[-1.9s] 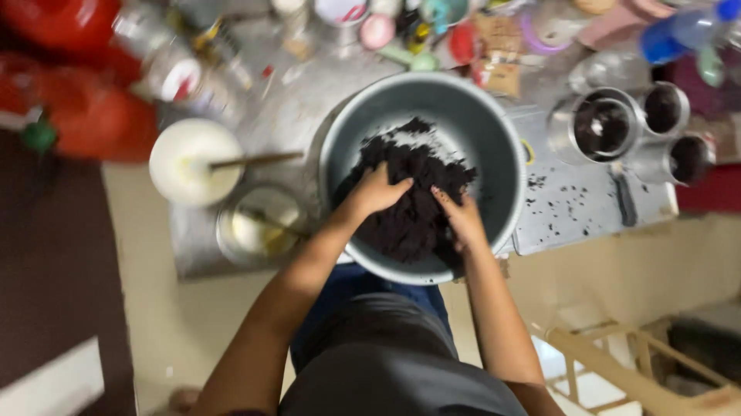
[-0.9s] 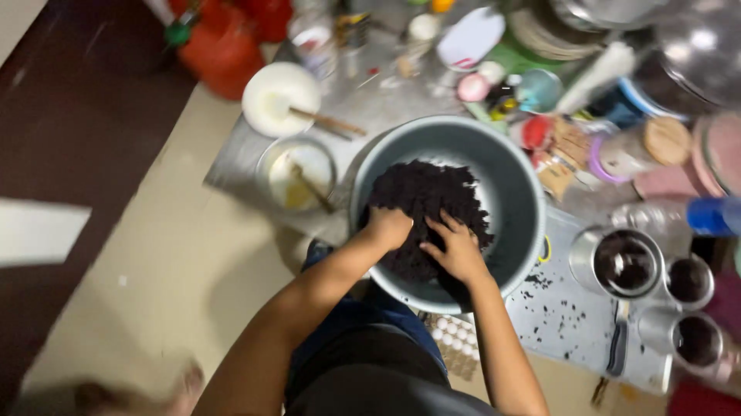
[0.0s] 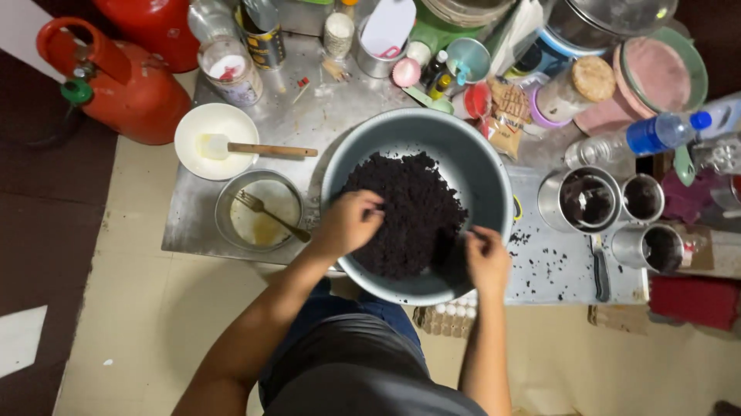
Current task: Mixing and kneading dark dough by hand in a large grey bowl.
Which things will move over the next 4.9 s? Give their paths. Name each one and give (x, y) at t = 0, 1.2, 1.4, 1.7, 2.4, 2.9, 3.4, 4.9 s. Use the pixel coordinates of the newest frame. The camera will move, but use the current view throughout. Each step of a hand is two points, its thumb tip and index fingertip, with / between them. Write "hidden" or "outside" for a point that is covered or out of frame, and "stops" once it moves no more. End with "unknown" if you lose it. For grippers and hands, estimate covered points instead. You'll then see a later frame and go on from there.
large grey bowl: (417, 206) (362, 270) (318, 247) (105, 381) outside outside outside outside
dark crumbly dough: (403, 214) (328, 332) (277, 305) outside outside outside outside outside
left hand: (378, 214)/(377, 200) (262, 299)/(250, 307) (137, 402)/(137, 400) outside outside outside outside outside

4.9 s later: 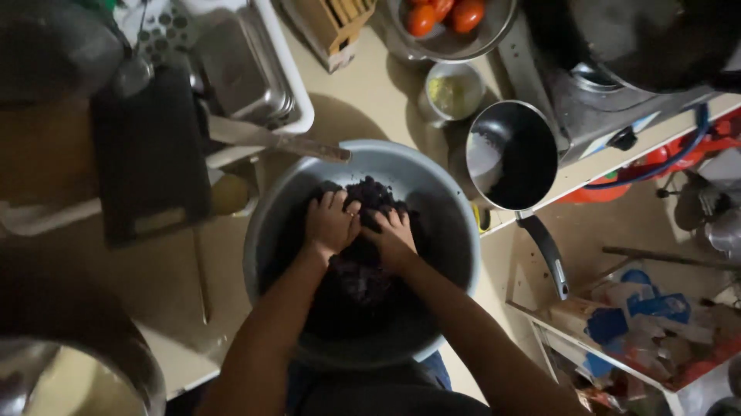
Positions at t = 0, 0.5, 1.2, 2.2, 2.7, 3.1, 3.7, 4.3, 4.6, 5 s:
dark crumbly dough: (361, 248) (364, 259) (349, 258) (362, 246) (354, 254) (354, 242) (355, 237) (340, 232) (342, 239) (355, 240)
left hand: (360, 217)/(358, 203) (361, 201)/(364, 196) (355, 289)/(364, 253) (363, 184)/(363, 171) (353, 246)/(350, 240) (323, 310)/(346, 252) (317, 233)/(328, 212) (304, 242)/(294, 246) (318, 238)/(318, 244) (328, 233)/(335, 229)
right hand: (369, 259)/(362, 229) (401, 222)/(415, 201) (350, 297)/(353, 267) (417, 221)/(420, 238) (371, 251)/(377, 236) (362, 296)/(363, 253) (403, 271)/(407, 245) (363, 243)/(375, 252) (358, 244)/(349, 260) (379, 252)/(368, 249)

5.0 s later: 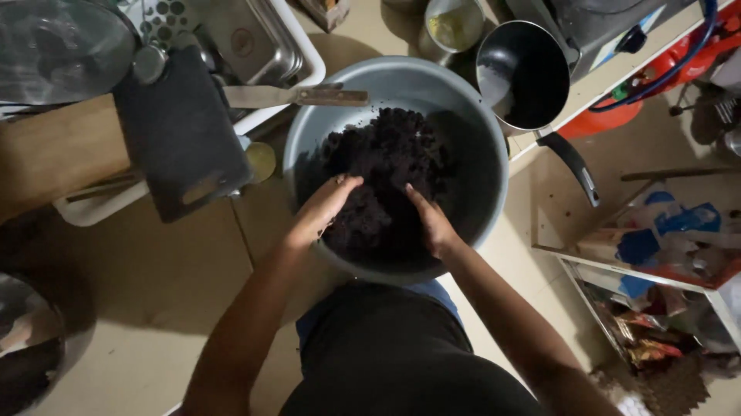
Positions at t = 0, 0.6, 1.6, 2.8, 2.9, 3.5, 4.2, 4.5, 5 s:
left hand: (355, 180)/(359, 179) (395, 181)/(392, 135) (356, 144)/(340, 122) (391, 221)/(386, 178) (389, 219)/(385, 179) (380, 167)/(379, 129) (394, 103)/(395, 113) (391, 215)/(388, 183) (389, 219)/(387, 180)
right hand: (409, 187)/(396, 191) (390, 181)/(396, 140) (442, 161)/(445, 167) (380, 237)/(397, 186) (378, 233)/(393, 184) (420, 229)/(435, 193) (428, 119)/(420, 117) (389, 222)/(395, 186) (381, 238)/(386, 187)

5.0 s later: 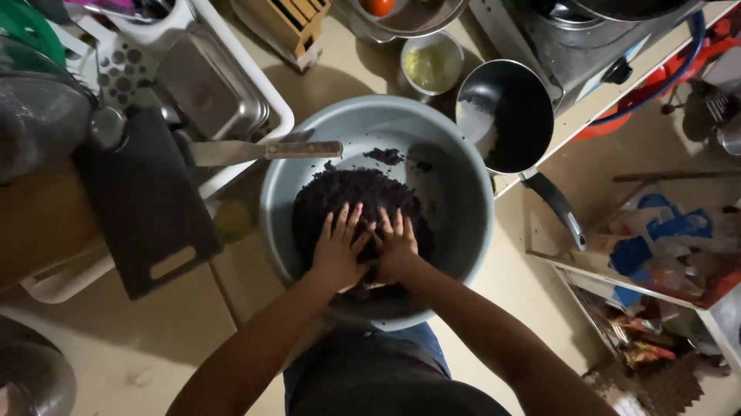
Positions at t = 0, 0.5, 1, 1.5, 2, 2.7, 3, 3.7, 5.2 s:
dark crumbly dough: (361, 225) (369, 228) (367, 229) (367, 242) (360, 236) (364, 219) (363, 213) (369, 207) (369, 218)
left hand: (376, 267)/(373, 226) (345, 213)/(356, 190) (336, 178)/(334, 180) (360, 222)/(357, 230) (368, 267)/(360, 224) (334, 212)/(328, 187) (348, 206)/(322, 196) (361, 195)/(355, 206) (339, 288)/(332, 244)
right hand: (369, 283)/(373, 228) (398, 258)/(412, 220) (418, 190)/(410, 191) (393, 242)/(382, 235) (365, 291)/(365, 241) (401, 241)/(409, 225) (390, 227)/(411, 238) (373, 204)/(382, 218) (375, 270)/(360, 227)

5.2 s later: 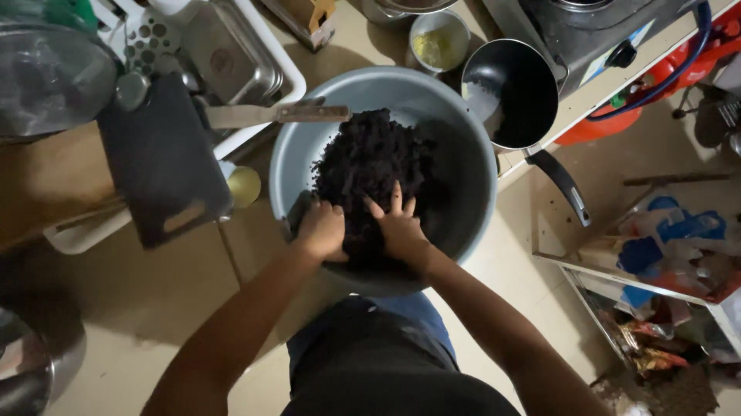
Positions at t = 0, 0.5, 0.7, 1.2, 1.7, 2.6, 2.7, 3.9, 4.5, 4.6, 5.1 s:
dark crumbly dough: (374, 185) (372, 187) (370, 188) (374, 187) (366, 181) (373, 192) (373, 191) (374, 162) (373, 161) (371, 169) (361, 169)
left hand: (343, 253)/(337, 210) (351, 206)/(345, 207) (355, 204)/(346, 185) (340, 224)/(336, 216) (347, 216)/(337, 182) (386, 142)/(377, 133) (384, 133)/(374, 135) (358, 221)/(362, 194) (337, 103)/(330, 104) (338, 102)/(333, 109) (369, 202)/(363, 156)
right hand: (378, 236)/(364, 193) (383, 185)/(382, 184) (399, 199)/(390, 185) (381, 234)/(376, 197) (389, 209)/(385, 184) (386, 169)/(388, 153) (387, 161)/(389, 148) (377, 218)/(377, 169) (409, 79)/(389, 98) (391, 80)/(370, 96) (371, 214)/(379, 175)

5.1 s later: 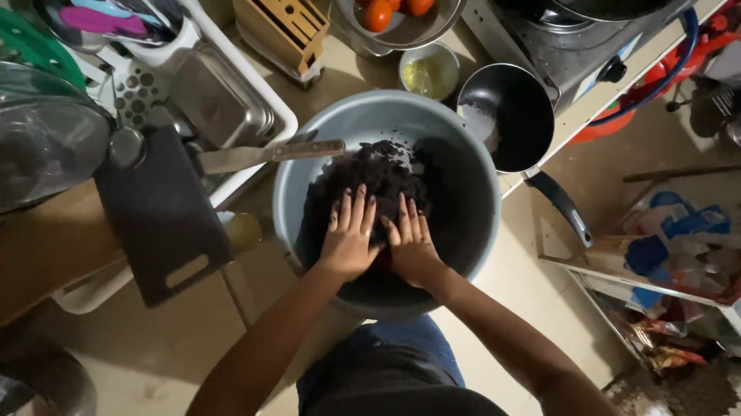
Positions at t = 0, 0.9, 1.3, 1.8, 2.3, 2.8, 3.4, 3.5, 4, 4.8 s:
dark crumbly dough: (370, 208) (382, 212) (385, 207) (372, 222) (368, 217) (376, 211) (378, 211) (378, 214) (367, 236) (380, 211)
left hand: (380, 240)/(372, 196) (363, 188)/(359, 174) (356, 141)/(357, 138) (370, 231)/(381, 212) (363, 230)/(363, 193) (360, 229)/(360, 177) (356, 142)/(360, 144) (357, 146)/(353, 145) (384, 270)/(371, 229) (353, 254)/(332, 220)
right hand: (383, 251)/(389, 213) (423, 207)/(434, 210) (427, 149)/(415, 163) (394, 251)/(386, 222) (373, 246)/(370, 202) (381, 264)/(377, 193) (408, 139)/(397, 148) (401, 150)/(391, 158) (379, 291)/(376, 254) (400, 249)/(422, 241)

